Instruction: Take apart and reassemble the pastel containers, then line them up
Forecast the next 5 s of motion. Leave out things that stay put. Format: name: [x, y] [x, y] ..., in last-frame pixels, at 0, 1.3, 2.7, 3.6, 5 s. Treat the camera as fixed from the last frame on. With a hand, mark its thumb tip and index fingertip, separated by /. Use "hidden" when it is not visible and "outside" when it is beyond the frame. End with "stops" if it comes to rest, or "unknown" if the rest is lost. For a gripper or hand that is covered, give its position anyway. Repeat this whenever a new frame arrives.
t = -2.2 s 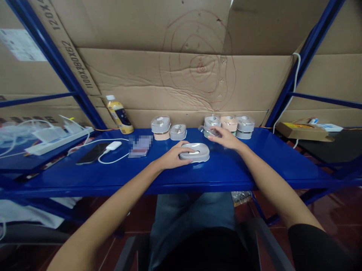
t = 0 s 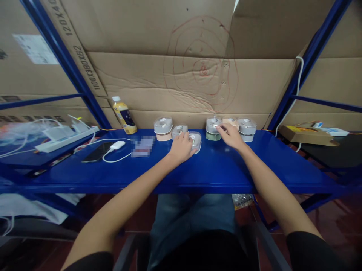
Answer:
gray oval container with clear lid: [193, 142] [199, 134] stops
gray oval container with clear lid: [179, 131] [195, 153] [188, 143] [200, 154] [197, 124]
left hand: [195, 149]/[191, 141] [196, 167]/[198, 145] [186, 149]/[186, 142] [202, 168]/[194, 140] [203, 126]/[187, 121]
right hand: [215, 126]/[216, 131] [196, 169]/[189, 139] [212, 144]/[216, 137] [203, 158]/[197, 140] [232, 116]/[227, 123]

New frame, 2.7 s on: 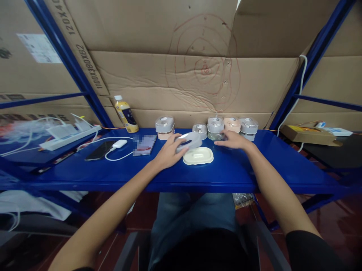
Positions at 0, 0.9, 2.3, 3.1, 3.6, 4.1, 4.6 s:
gray oval container with clear lid: [189, 142] [201, 153] [198, 123] stops
gray oval container with clear lid: [165, 124] [165, 124] [165, 124] [168, 123] [185, 126] [201, 153] [193, 140]
left hand: [187, 148]/[187, 141] [203, 167]/[195, 139] [204, 126]/[188, 120] [174, 128]/[160, 119] [185, 136]/[179, 118] [198, 165]/[196, 134] [190, 148]/[191, 144]
right hand: [214, 143]/[217, 136] [205, 157]/[199, 139] [234, 115]/[228, 122] [231, 116]/[225, 124] [212, 130]/[213, 130] [202, 156]/[198, 137] [214, 138]/[216, 130]

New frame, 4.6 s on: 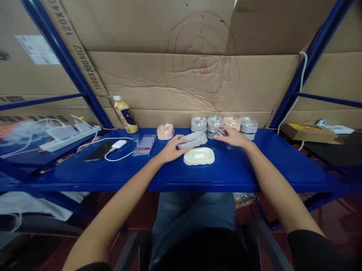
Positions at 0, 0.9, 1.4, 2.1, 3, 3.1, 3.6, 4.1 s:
gray oval container with clear lid: [192, 140] [199, 153] [197, 153] [181, 148] [183, 132] stops
peach oval container with clear lid: [165, 132] [165, 132] [165, 132] [165, 132] [166, 130] [166, 132] [187, 151] [200, 154]
left hand: [190, 148]/[191, 144] [197, 165]/[199, 144] [199, 167]/[195, 137] [181, 158]/[173, 148] [175, 141]/[170, 130] [175, 145]/[169, 134] [187, 162]/[188, 146] [197, 163]/[199, 145]
right hand: [213, 137]/[216, 130] [209, 148]/[207, 132] [199, 165]/[192, 143] [210, 129]/[206, 133] [205, 133]/[204, 138] [206, 133]/[205, 138] [197, 155]/[197, 137] [208, 142]/[208, 131]

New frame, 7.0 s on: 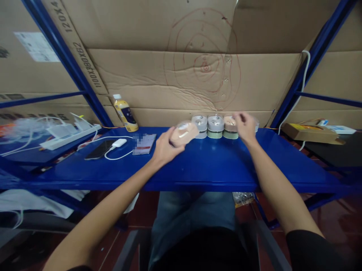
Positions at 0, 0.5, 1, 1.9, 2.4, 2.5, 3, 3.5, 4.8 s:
gray oval container with clear lid: [201, 135] [201, 135] [189, 134] [181, 134] stops
gray oval container with clear lid: [200, 123] [200, 123] [188, 123] [180, 123] stops
gray oval container with clear lid: [184, 131] [184, 131] [173, 134] [164, 134] stops
peach oval container with clear lid: [184, 134] [184, 122] [174, 122] [167, 121] stops
gray oval container with clear lid: [215, 123] [215, 123] [205, 124] [197, 123] stops
green oval container with clear lid: [215, 135] [215, 135] [204, 135] [197, 134] stops
peach oval container with clear lid: [230, 123] [230, 123] [221, 123] [214, 123] stops
green oval container with clear lid: [230, 135] [230, 135] [220, 135] [212, 135] stops
gray oval container with clear lid: [255, 125] [244, 124] [237, 124] [240, 115] [201, 148] [200, 150] [199, 149] [198, 145] [200, 151]
gray oval container with clear lid: hidden hidden [236, 135] [228, 131] stops
left hand: [184, 145]/[176, 126] [191, 124]/[178, 117] [171, 120]/[164, 119] [169, 121]/[167, 117] [199, 162]/[201, 136] [200, 164]/[201, 139] [201, 164]/[202, 136] [197, 151]/[199, 147] [200, 163]/[199, 140]

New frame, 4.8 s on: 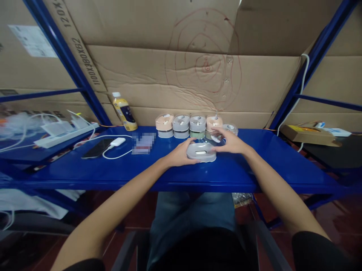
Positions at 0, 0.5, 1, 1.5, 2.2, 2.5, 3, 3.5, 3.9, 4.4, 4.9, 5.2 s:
gray oval container with clear lid: [201, 151] [200, 152] [204, 155] [213, 157] [245, 131] stops
gray oval container with clear lid: [230, 130] [230, 130] [230, 130] [230, 130] [230, 130] [230, 130] [230, 138] [205, 157] [201, 151] [186, 140] [202, 152] [203, 154]
left hand: [200, 163]/[199, 140] [200, 166]/[197, 136] [202, 167]/[199, 140] [202, 168]/[200, 141] [201, 161]/[201, 143] [201, 161]/[201, 143] [200, 161]/[202, 144] [200, 169]/[200, 139] [198, 157]/[199, 152] [184, 146]/[182, 144] [198, 160]/[199, 151] [198, 167]/[198, 137]
right hand: [211, 151]/[208, 128] [203, 163]/[196, 143] [204, 164]/[201, 142] [212, 168]/[208, 144] [245, 128]/[251, 129] [245, 126]/[252, 125] [225, 142]/[229, 137] [205, 161]/[202, 142] [216, 146]/[216, 133] [218, 154]/[218, 140] [215, 145]/[216, 129] [205, 164]/[196, 143]

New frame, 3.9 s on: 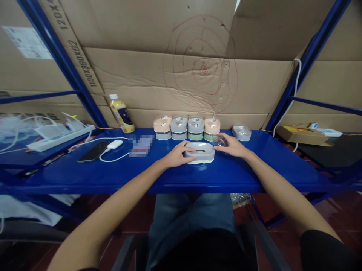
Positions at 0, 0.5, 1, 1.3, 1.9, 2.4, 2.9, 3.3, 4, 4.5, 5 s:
peach oval container with clear lid: [212, 125] [212, 125] [212, 125] [212, 125] [212, 125] [212, 125] [212, 125] [211, 125] [203, 160] [198, 153] [198, 151]
gray oval container with clear lid: [200, 152] [184, 142] [200, 154] [202, 156] [200, 157] [230, 160] [228, 137] [227, 136] [226, 132] stops
left hand: [196, 158]/[198, 153] [183, 148]/[180, 145] [196, 161]/[198, 153] [197, 169]/[196, 139] [197, 170]/[194, 137] [194, 158]/[193, 142] [194, 158]/[194, 144] [194, 158]/[193, 145] [190, 164]/[195, 141] [200, 165]/[195, 146] [196, 157]/[199, 151]
right hand: [214, 147]/[214, 134] [216, 155]/[216, 141] [213, 147]/[214, 131] [203, 165]/[194, 144] [200, 168]/[191, 147] [229, 178]/[224, 148] [224, 145]/[225, 133] [210, 136]/[212, 119] [213, 175]/[203, 151] [198, 166]/[195, 142] [216, 138]/[216, 131]

